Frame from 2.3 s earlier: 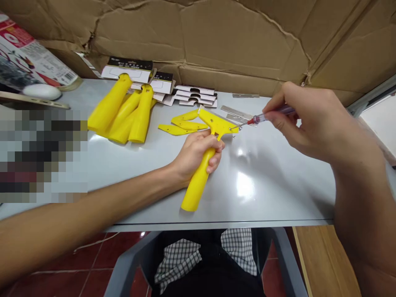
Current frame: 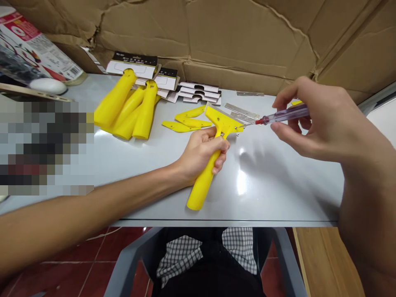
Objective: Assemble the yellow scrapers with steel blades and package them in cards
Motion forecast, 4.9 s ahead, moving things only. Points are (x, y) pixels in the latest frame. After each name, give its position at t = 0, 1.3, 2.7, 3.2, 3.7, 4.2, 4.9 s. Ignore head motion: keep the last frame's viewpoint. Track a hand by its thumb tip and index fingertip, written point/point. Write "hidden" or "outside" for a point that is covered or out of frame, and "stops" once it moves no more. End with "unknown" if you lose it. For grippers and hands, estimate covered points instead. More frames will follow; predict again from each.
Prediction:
right hand: (277, 125)/(277, 117) (271, 124)/(276, 123) (270, 124)/(271, 127) (273, 123)/(272, 127) (275, 124)/(275, 124) (275, 127)/(277, 125) (272, 126)/(269, 127)

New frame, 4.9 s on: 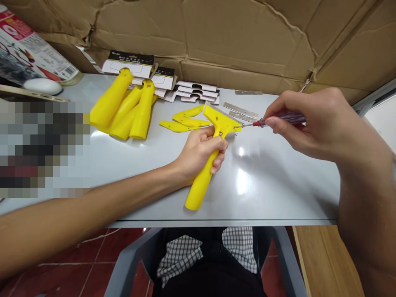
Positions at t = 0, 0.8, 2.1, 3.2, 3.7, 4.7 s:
yellow scraper: (210, 158) (210, 158) (212, 153) (213, 140) (211, 142) (210, 146)
purple and red screwdriver: (271, 122) (271, 121) (278, 114) (285, 120) stops
left hand: (229, 148)/(220, 145) (229, 147)/(220, 145) (230, 140)/(222, 144) (229, 124)/(215, 114) (236, 133)/(226, 125) (229, 133)/(227, 127)
right hand: (270, 124)/(267, 126) (267, 127)/(269, 126) (277, 121)/(270, 117) (249, 125)/(244, 127) (249, 128)/(246, 132) (240, 126)/(241, 128)

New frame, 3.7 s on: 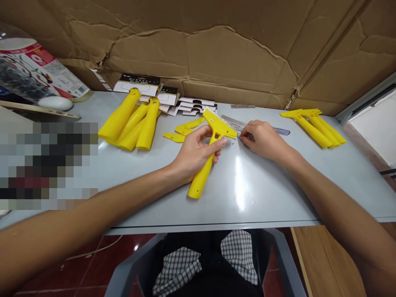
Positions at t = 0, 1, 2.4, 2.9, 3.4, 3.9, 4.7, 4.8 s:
left hand: (232, 142)/(223, 136) (226, 143)/(224, 137) (226, 145)/(226, 139) (228, 147)/(227, 141) (228, 147)/(228, 141) (225, 144)/(218, 121) (226, 145)/(229, 129) (230, 140)/(227, 122)
right hand: (243, 137)/(241, 141) (235, 136)/(236, 138) (231, 141)/(233, 142) (232, 139)/(232, 141) (232, 139)/(235, 135) (232, 138)/(240, 128) (241, 120)/(247, 123) (242, 126)/(247, 128)

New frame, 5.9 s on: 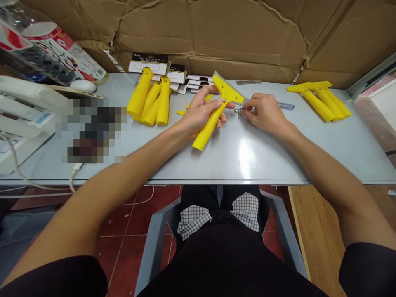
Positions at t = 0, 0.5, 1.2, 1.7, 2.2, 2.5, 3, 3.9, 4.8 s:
yellow scraper: (215, 113) (221, 119) (226, 133) (227, 135) (226, 135) (223, 131) (221, 133) stops
purple and red screwdriver: (279, 105) (279, 105) (279, 105) (279, 105) (279, 105) (279, 105) (281, 101) (254, 99) (252, 99)
left hand: (227, 99)/(223, 87) (231, 107)/(224, 91) (241, 119)/(233, 111) (241, 121)/(233, 113) (241, 121)/(233, 113) (235, 117)/(229, 110) (230, 117)/(226, 111) (227, 116)/(223, 111) (231, 116)/(225, 111)
right hand: (245, 111)/(241, 113) (241, 113)/(239, 117) (233, 104)/(235, 106) (232, 107)/(237, 111) (230, 107)/(237, 105) (262, 85)/(263, 86) (278, 107)/(274, 103) (257, 103)/(249, 102) (257, 102)/(246, 103)

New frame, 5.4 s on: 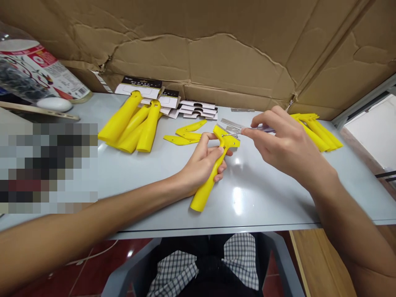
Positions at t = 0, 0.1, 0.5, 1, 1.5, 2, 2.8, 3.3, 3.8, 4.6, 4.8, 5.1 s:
right hand: (255, 135)/(240, 137) (253, 135)/(239, 138) (251, 138)/(240, 145) (254, 134)/(246, 136) (255, 133)/(248, 137) (254, 135)/(253, 135) (254, 138)/(252, 133) (254, 141)/(251, 133) (253, 139)/(252, 131) (252, 135)/(252, 135) (252, 139)/(248, 132) (252, 139)/(250, 136)

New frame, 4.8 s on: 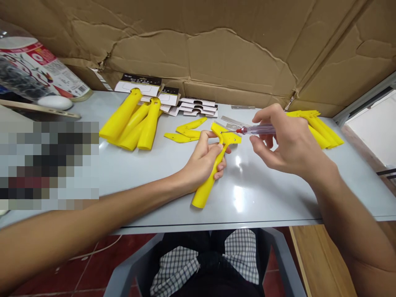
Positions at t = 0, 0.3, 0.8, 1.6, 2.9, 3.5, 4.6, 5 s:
right hand: (252, 137)/(248, 130) (253, 136)/(250, 133) (249, 135)/(251, 133) (260, 134)/(247, 140) (255, 133)/(253, 129) (256, 132)/(256, 129) (247, 139)/(253, 140) (254, 137)/(256, 134)

